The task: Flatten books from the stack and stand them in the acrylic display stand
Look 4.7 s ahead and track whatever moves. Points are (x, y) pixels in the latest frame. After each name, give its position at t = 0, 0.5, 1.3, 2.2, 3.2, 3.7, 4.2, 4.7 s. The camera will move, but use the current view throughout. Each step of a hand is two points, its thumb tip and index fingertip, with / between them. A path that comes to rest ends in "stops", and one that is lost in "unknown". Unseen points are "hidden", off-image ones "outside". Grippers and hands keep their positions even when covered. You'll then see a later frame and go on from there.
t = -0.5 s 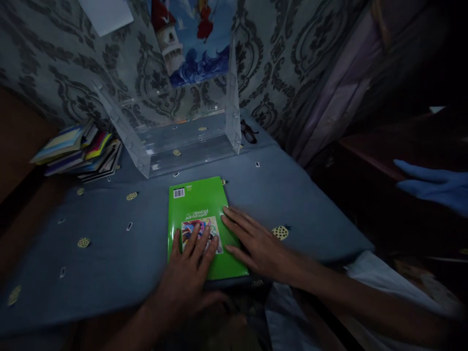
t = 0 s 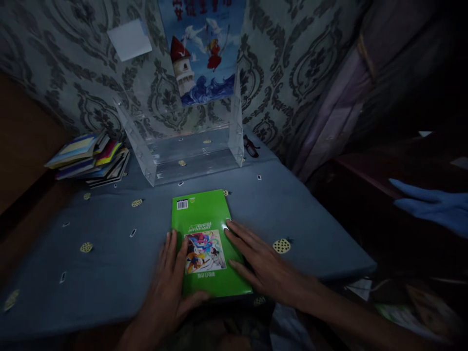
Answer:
green Journey to the West book: (207, 243) (202, 241) (195, 208) (218, 195) (196, 220) stops
left hand: (203, 287)/(188, 241) (169, 239)/(170, 231) (182, 211)/(180, 191) (201, 230)/(231, 213) (168, 203)/(178, 191) (189, 193)/(194, 187) (206, 188)/(212, 180) (208, 187)/(217, 179)
right hand: (231, 261)/(222, 230) (230, 254)/(219, 225) (211, 213)/(208, 197) unknown

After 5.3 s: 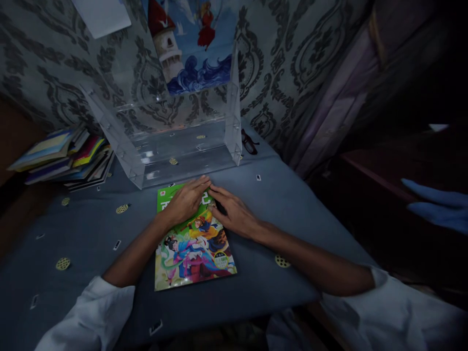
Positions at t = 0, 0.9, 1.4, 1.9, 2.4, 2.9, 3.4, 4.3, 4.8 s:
left hand: (202, 193)/(213, 183) (204, 206)/(217, 196) (206, 221)/(222, 212) (208, 244)/(228, 232) (229, 285)/(231, 246) (226, 259)/(225, 228) (225, 252)/(227, 230) (213, 284)/(223, 256) (177, 297)/(189, 266)
right hand: (209, 207)/(202, 191) (214, 220)/(205, 206) (221, 239)/(210, 220) (229, 267)/(214, 242) (231, 280)/(219, 258) (229, 253)/(216, 246) (231, 254)/(217, 245) (235, 266)/(221, 261) (208, 278)/(195, 273)

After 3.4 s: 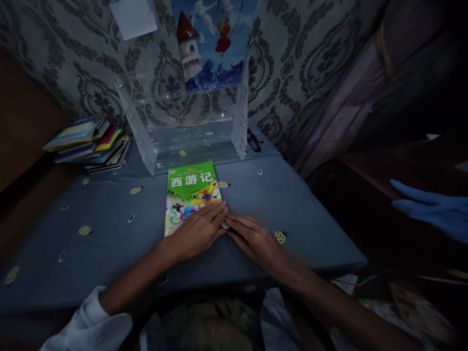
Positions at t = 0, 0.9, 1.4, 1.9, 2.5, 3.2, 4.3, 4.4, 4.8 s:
left hand: (226, 229)/(229, 212) (214, 252)/(224, 231) (183, 260)/(194, 237) (172, 258)/(181, 242) (173, 249)/(183, 234) (184, 216)/(181, 199) (223, 215)/(222, 197) (221, 217)/(220, 197) (194, 208)/(180, 195)
right hand: (231, 229)/(220, 222) (234, 237)/(223, 232) (210, 244)/(200, 240) (169, 245)/(161, 232) (169, 195)/(163, 189) (194, 183)/(190, 175) (206, 185)/(205, 175) (206, 186)/(205, 175) (208, 193)/(206, 182)

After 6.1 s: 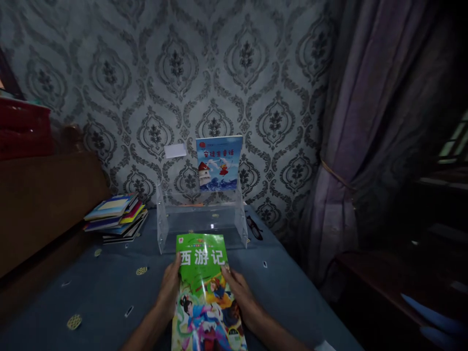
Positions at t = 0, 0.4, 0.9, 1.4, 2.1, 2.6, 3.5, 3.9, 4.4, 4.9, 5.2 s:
green Journey to the West book: (205, 293) (204, 295) (214, 257) (223, 169) (222, 175) (224, 175) (219, 182) stops
right hand: (222, 267)/(214, 268) (223, 285)/(213, 277) (230, 249)/(224, 246) (237, 171)/(235, 158) (235, 175)/(232, 168) (238, 178)/(235, 168) (232, 174)/(230, 176) (232, 174)/(229, 175) (235, 172)/(233, 172) stops

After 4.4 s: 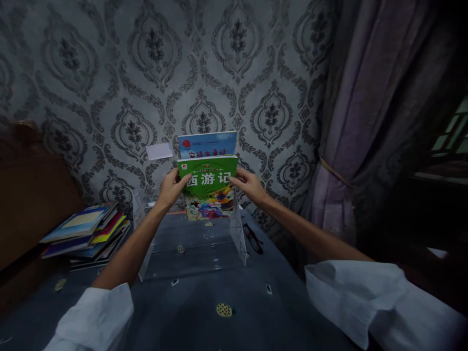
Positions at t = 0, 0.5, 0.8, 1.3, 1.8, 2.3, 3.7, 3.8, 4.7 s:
left hand: (191, 174)/(191, 171) (192, 174)/(190, 170) (194, 174)/(189, 171) (190, 174)/(184, 170) (192, 175)/(189, 168) (192, 176)/(189, 167) (140, 227)/(140, 209) (112, 229)/(112, 214) (78, 238)/(88, 231)
right hand: (228, 177)/(225, 176) (229, 174)/(226, 173) (229, 175)/(228, 173) (226, 173)/(229, 174) (229, 172)/(233, 175) (229, 172)/(232, 174) (232, 216)/(236, 208) (229, 235)/(230, 225) (195, 317)/(194, 315)

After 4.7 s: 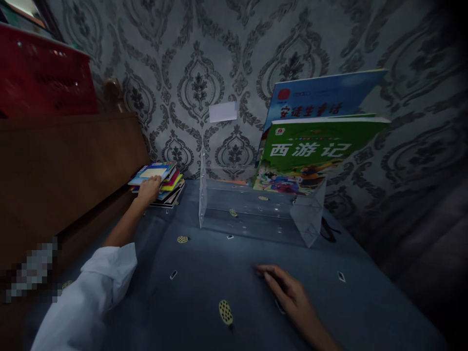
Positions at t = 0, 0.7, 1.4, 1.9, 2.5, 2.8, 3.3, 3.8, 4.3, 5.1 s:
thin light-blue book with cream panel and barcode: (151, 175) (149, 218) (153, 243) (156, 265) (211, 287) (249, 285) (275, 282) stops
left hand: (156, 184)/(160, 181) (146, 244)/(157, 235) (152, 235)/(150, 225) (161, 251)/(163, 237) (214, 272)/(216, 252) (251, 272)/(253, 253) (314, 327)/(307, 289) (316, 325)/(311, 293) (311, 319)/(311, 294) (308, 315)/(310, 293)
right hand: (264, 273)/(255, 270) (263, 278)/(255, 274) (263, 278)/(254, 275) (263, 280)/(253, 277) (270, 276)/(260, 273) (291, 268)/(281, 262) (343, 299)/(329, 289) (360, 309)/(342, 287) (363, 311)/(344, 290) (365, 311)/(343, 292)

